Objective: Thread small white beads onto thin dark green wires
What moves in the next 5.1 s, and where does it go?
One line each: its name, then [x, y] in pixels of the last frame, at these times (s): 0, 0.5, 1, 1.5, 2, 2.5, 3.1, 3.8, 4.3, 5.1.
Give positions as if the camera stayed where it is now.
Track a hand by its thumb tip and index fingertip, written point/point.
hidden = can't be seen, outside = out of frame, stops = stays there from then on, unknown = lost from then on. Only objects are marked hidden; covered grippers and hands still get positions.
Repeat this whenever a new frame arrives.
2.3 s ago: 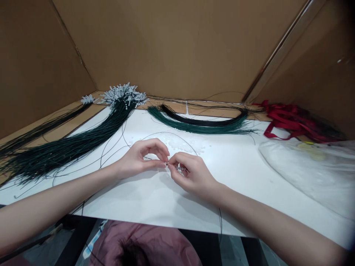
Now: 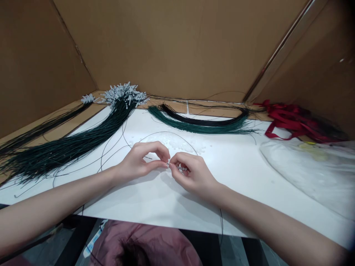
left hand: [170, 165]/[168, 162] [168, 165]/[167, 163] [169, 165]/[167, 163] [169, 166]/[167, 163] [169, 165]/[167, 163] [168, 167]/[168, 163] [168, 166]/[167, 163] [168, 168]/[168, 165] [168, 169]/[169, 168] [168, 172]/[168, 169]

